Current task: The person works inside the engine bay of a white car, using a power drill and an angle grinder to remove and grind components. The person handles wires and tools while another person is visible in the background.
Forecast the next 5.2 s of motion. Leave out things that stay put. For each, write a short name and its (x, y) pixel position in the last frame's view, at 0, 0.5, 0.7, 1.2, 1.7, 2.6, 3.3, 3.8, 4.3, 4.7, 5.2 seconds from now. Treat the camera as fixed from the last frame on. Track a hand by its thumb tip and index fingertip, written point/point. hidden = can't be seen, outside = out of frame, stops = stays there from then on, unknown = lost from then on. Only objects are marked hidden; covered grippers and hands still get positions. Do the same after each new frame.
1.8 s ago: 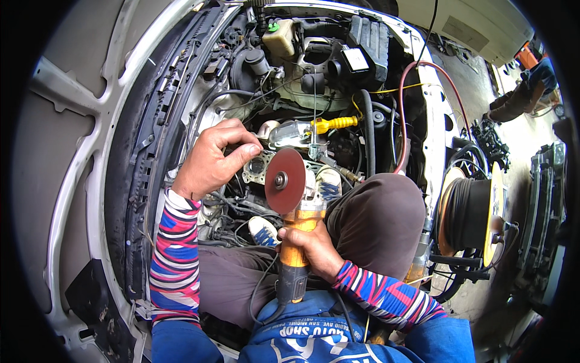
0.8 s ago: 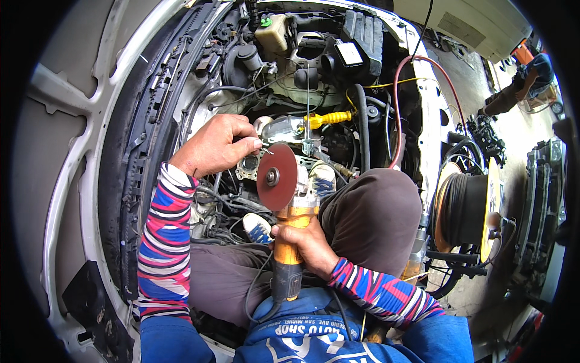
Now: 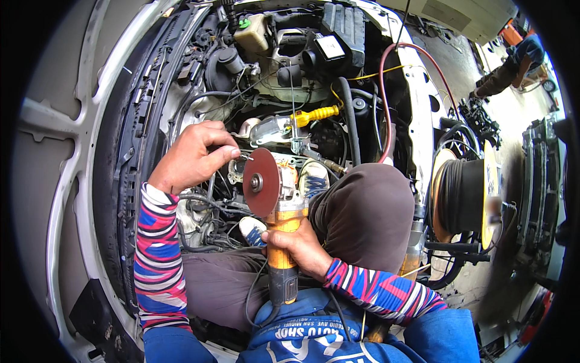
small thin metal bit: (245, 156) (247, 157) (248, 157) (249, 156) (248, 156) (199, 132) (157, 155) (195, 151) (228, 156) (244, 156) (249, 158)
left hand: (235, 154)/(232, 153) (237, 154)/(232, 153) (239, 152)/(234, 152) (240, 152)/(234, 154) (240, 153)/(235, 155) (183, 138)/(195, 131) (144, 167)/(162, 162) (180, 158)/(200, 150) (216, 154)/(216, 152) (231, 153)/(230, 152) (235, 153)/(234, 152)
right hand: (263, 236)/(267, 220) (262, 235)/(267, 216) (262, 235)/(268, 216) (263, 235)/(269, 217) (261, 235)/(266, 218) (270, 233)/(272, 219) (275, 231)/(277, 218) (274, 232)/(276, 220) (272, 232)/(274, 218) stops

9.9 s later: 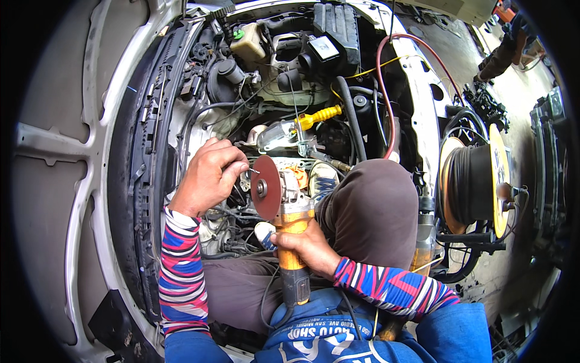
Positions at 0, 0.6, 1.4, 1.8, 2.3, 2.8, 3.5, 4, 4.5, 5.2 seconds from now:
small thin metal bit: (253, 170) (254, 168) (225, 166) (209, 162) (185, 155) (184, 157) (246, 168) (252, 168) (248, 163) (251, 157)
left hand: (241, 165)/(239, 165) (245, 166)/(244, 164) (213, 161)/(220, 170) (191, 161)/(211, 169) (174, 165)/(183, 159) (175, 169)/(181, 163) (235, 170)/(233, 167) (239, 168)/(239, 164) (235, 162)/(235, 160) (237, 155)/(236, 153)

